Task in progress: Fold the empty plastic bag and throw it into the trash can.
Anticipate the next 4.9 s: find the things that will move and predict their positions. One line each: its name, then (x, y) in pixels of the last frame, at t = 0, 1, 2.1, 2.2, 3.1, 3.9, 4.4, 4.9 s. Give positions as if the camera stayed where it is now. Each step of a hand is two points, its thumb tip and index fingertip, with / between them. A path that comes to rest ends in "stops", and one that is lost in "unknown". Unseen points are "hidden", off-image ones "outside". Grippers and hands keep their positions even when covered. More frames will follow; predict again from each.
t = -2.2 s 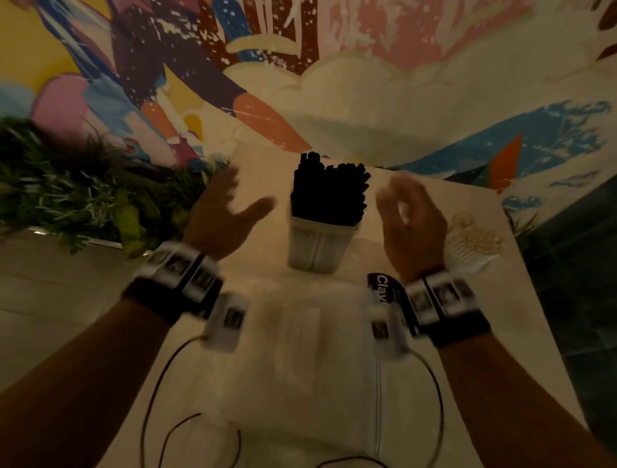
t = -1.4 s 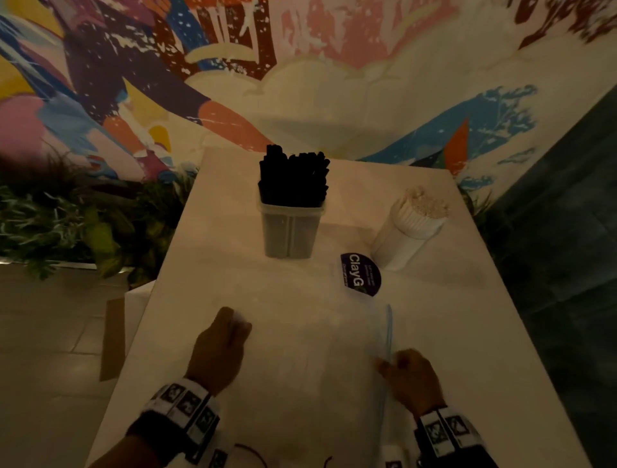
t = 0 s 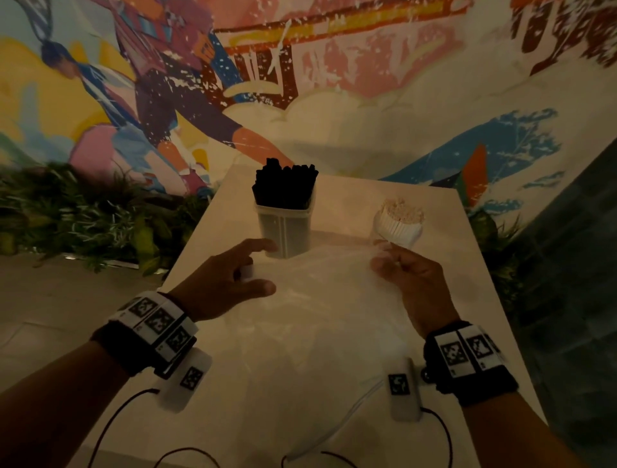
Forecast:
clear plastic zip bag: (323, 333) (341, 308) (304, 281) (303, 287) (275, 313) (313, 270) (304, 295) (310, 336)
left hand: (275, 289)/(276, 247) (265, 236)/(264, 246) (265, 280)/(266, 279) (264, 277)/(263, 274) (217, 272)/(225, 269) (320, 276)/(327, 262) (289, 291)/(295, 273) (281, 283)/(292, 285)
right hand: (374, 264)/(372, 256) (403, 259)/(400, 254) (382, 287)/(374, 278) (378, 300)/(368, 292) (395, 299)/(371, 296) (325, 273)/(350, 240) (330, 304)/(325, 293) (360, 307)/(351, 305)

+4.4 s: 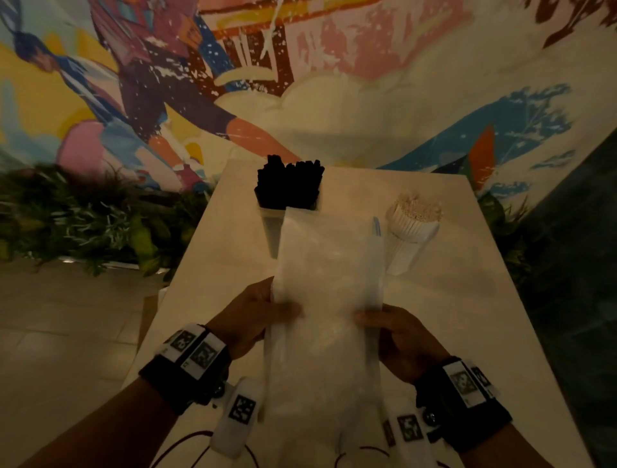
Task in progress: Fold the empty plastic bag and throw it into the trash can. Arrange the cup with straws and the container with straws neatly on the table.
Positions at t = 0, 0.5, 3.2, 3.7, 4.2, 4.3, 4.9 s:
clear plastic zip bag: (326, 323) (330, 378) hidden hidden hidden hidden hidden
white container with black straws: (287, 203) (287, 203) (287, 203) (287, 203) (287, 203) (287, 203) (298, 193)
cup with white straws: (411, 232) (411, 232) (411, 232) (411, 232) (411, 232) (411, 232) (398, 216)
left hand: (304, 308)/(308, 284) (294, 298)/(307, 299) unknown
right hand: (349, 319)/(341, 304) (387, 329)/(375, 324) unknown

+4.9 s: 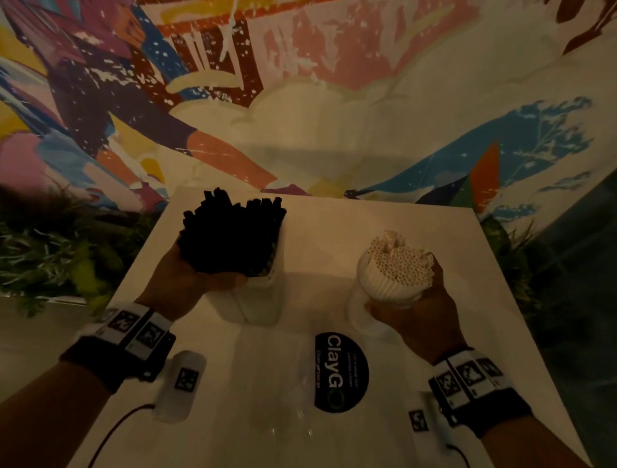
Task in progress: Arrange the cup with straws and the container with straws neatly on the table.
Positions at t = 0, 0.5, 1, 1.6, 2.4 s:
white container with black straws: (241, 262) (270, 197) (285, 168) stops
cup with white straws: (390, 285) (362, 208) (358, 181) (359, 179) (363, 177)
left hand: (244, 283)/(224, 230) (281, 196)/(252, 164) (292, 161)/(270, 136) (294, 155)/(267, 133) (292, 156)/(267, 133)
right hand: (364, 313)/(409, 252) (342, 218)/(386, 177) (343, 188)/(383, 153) stops

